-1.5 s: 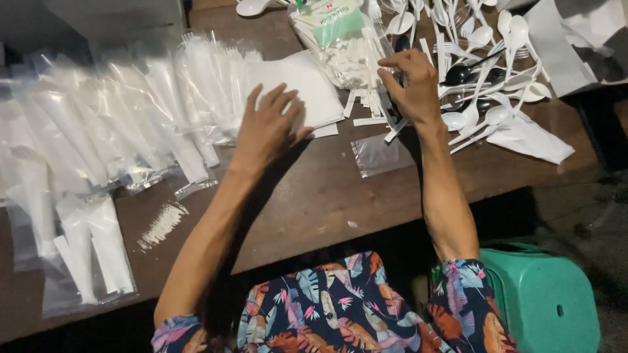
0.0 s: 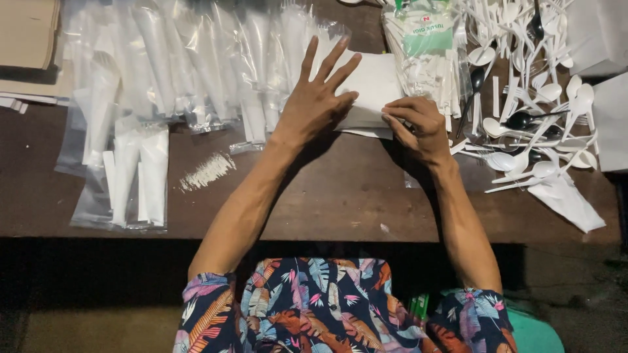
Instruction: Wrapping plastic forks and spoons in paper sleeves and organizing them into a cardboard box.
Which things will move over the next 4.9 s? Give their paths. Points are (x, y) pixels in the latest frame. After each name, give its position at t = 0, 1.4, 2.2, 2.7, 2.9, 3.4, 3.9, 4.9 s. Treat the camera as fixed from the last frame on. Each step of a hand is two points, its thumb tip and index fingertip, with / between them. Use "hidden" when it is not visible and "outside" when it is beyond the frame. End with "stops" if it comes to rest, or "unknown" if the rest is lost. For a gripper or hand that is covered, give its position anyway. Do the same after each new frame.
stack of white paper napkins: (365, 90) (348, 93) (348, 92) (355, 78) (358, 76) (365, 76) stops
white paper napkin: hidden hidden (355, 186) (346, 184) (348, 177) (347, 167) (348, 168) (357, 169)
white paper napkin: hidden hidden (356, 189) (348, 186) (350, 179) (349, 170) (349, 171) (360, 175)
left hand: (345, 103)/(348, 100) (323, 138)/(321, 138) (335, 200)/(354, 177) (341, 204)/(359, 168) (341, 195)/(359, 161) (345, 177)/(355, 138) (348, 185)/(350, 138) (353, 201)/(357, 143)
right hand: (386, 117)/(385, 111) (363, 130)/(352, 122) (361, 114)/(358, 82) (366, 87)/(362, 57) (357, 106)/(354, 71) (359, 168)/(350, 154) (353, 184)/(347, 154) (358, 183)/(367, 135)

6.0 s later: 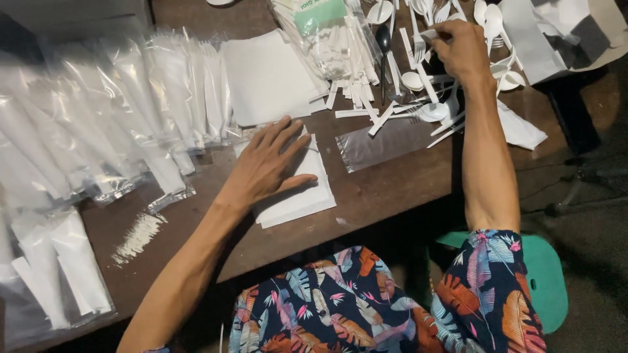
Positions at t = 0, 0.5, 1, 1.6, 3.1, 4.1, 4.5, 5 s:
white plastic fork: (432, 35) outside (431, 4) outside (256, 133) (282, 183) (281, 178) (278, 172)
white plastic spoon: hidden hidden hidden outside (253, 135) (284, 180) (282, 175) (280, 168)
left hand: (314, 180)/(310, 134) (311, 176)/(308, 137) (332, 122)/(329, 94) (375, 19)/(371, 23) (241, 138)/(239, 117) (259, 157)/(258, 149) (257, 153)/(248, 145) (250, 148)/(240, 142)
right hand: (430, 40)/(430, 29) (447, 4)/(448, 6) (421, 14)/(417, 11) (394, 12)/(403, 14) (267, 145)/(267, 132) (299, 150)/(294, 141) (299, 148)/(304, 141) (302, 145)/(298, 116)

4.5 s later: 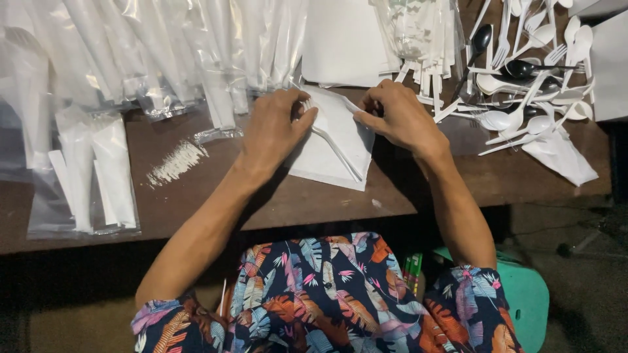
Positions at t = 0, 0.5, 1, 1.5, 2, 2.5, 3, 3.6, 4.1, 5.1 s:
white paper napkin: (332, 137) (333, 135) (335, 133) (345, 102) (383, 40) (363, 100) (368, 147) (335, 152) stops
white paper napkin: (330, 145) (330, 145) (330, 145) (343, 105) (337, 57) (336, 63) stops
white plastic fork: (331, 143) (331, 136) (332, 133) (332, 115) (329, 120) (327, 172) (335, 164) (331, 162) (329, 147) (340, 148)
white plastic spoon: (333, 140) (334, 132) (334, 130) (338, 110) (335, 114) (341, 168) (346, 158) (340, 152) (335, 142) (341, 145)
left hand: (315, 111)/(307, 100) (310, 103)/(302, 94) (307, 101)/(304, 93) (303, 86)/(299, 81) (301, 89)/(299, 89) (310, 120)/(307, 116) (307, 118)/(307, 115) (310, 130)/(303, 128) (309, 117)/(298, 125) (320, 138)/(314, 133)
right hand: (356, 118)/(362, 112) (361, 115)/(366, 84) (366, 106)/(365, 98) (380, 64)/(380, 59) (375, 3)/outside (395, 103)/(386, 95) (372, 118)/(375, 111) (358, 123)/(356, 112) (334, 170)/(352, 149) (363, 140)/(366, 138)

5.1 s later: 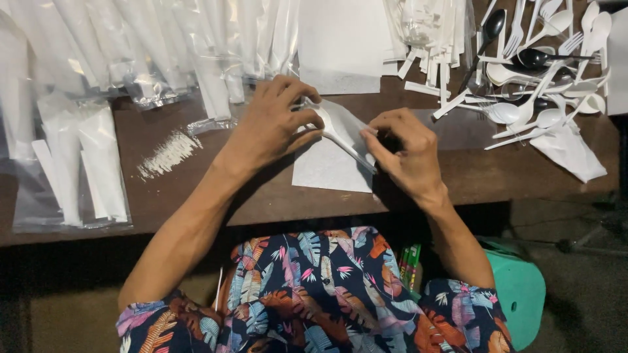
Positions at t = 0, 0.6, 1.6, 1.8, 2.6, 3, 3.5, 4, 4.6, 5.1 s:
white paper napkin: (334, 147) (320, 155) (332, 140) (328, 138) (336, 122) (335, 120) (335, 117) (332, 115) (330, 109) (307, 111)
white plastic fork: (341, 141) (320, 130) (332, 136) (329, 136) (332, 110) (337, 109) (320, 115) (311, 117) (309, 113) (310, 119)
white plastic spoon: (342, 137) (321, 128) (334, 134) (331, 134) (334, 108) (338, 107) (322, 113) (313, 115) (311, 111) (312, 117)
left hand: (321, 130)/(314, 125) (330, 138)/(320, 110) (342, 155)/(330, 63) (343, 157)/(342, 82) (338, 134)/(334, 109) (324, 105)/(333, 86) (334, 126)/(329, 104) (337, 103)/(319, 104) (328, 93)/(308, 110) (336, 105)/(301, 91)
right hand: (366, 133)/(369, 131) (328, 166)/(336, 158) (353, 153)/(362, 145) (353, 157)/(364, 152) (361, 122)/(362, 111) (366, 119)/(365, 110) (344, 127)/(345, 116) (368, 124)/(336, 135) (375, 114)/(382, 96) (326, 142)/(326, 123)

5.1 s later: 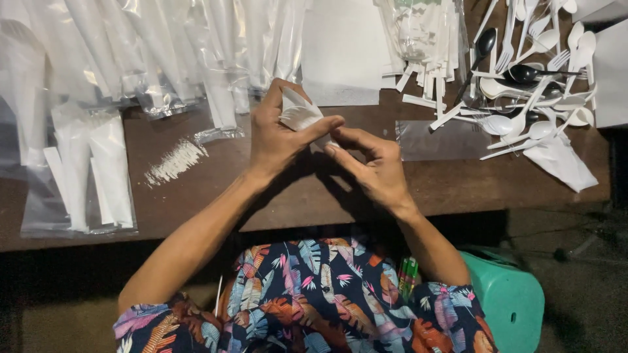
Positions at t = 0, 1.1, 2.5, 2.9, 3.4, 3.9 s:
white paper napkin: (309, 122) (323, 118) (355, 77) (361, 83) (366, 86) (357, 117)
white plastic fork: (312, 129) (324, 121) (356, 74) (362, 81) (368, 85) (359, 116)
white plastic spoon: (314, 127) (325, 119) (356, 74) (362, 81) (368, 85) (359, 116)
left hand: (337, 116)/(304, 103) (337, 119)/(323, 99) (353, 105)/(349, 96) (356, 113)/(354, 109) (350, 121)/(348, 119) (325, 136)/(322, 132)
right hand: (328, 151)/(328, 133) (326, 145)/(328, 120) (354, 74)/(358, 68) (376, 66)/(373, 53) (384, 66)/(383, 61) (370, 116)/(382, 106)

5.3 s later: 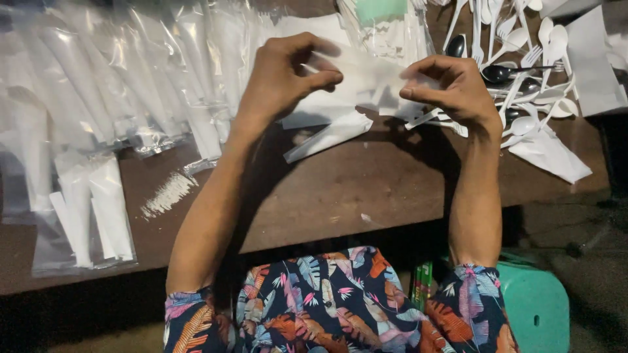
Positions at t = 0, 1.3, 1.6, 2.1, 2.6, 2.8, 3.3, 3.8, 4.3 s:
white paper napkin: (330, 136) (330, 136) (330, 136) (330, 136) (330, 136) (325, 137) (328, 142) (333, 146) (368, 126)
white paper napkin: (316, 98) (316, 98) (316, 98) (316, 98) (316, 98) (316, 98) (306, 112) (309, 118) (307, 118)
white plastic fork: (332, 135) (332, 135) (332, 135) (332, 135) (332, 135) (328, 136) (331, 142) (336, 145) (371, 125)
white plastic spoon: (332, 135) (332, 135) (332, 135) (332, 135) (332, 135) (328, 136) (331, 142) (336, 145) (371, 125)
clear plastic sleeve: (365, 80) (290, 126) (295, 116) (290, 99) (273, 82) (275, 87) (276, 91) (280, 97) (286, 101)
left hand: (341, 80)/(337, 56) (306, 99)/(300, 91) (314, 101)/(302, 90) (304, 87)/(293, 77) (290, 76)/(280, 71) (293, 79)/(284, 73) (295, 85)/(284, 77) (298, 89)/(289, 82) (302, 96)/(292, 89)
right hand: (402, 93)/(403, 78) (327, 104)/(324, 95) (328, 96)/(329, 93) (333, 91)/(336, 88) (348, 120)/(340, 109) (334, 139)/(322, 124) (338, 143)/(332, 136) (342, 149)/(336, 137) (386, 134)/(376, 122)

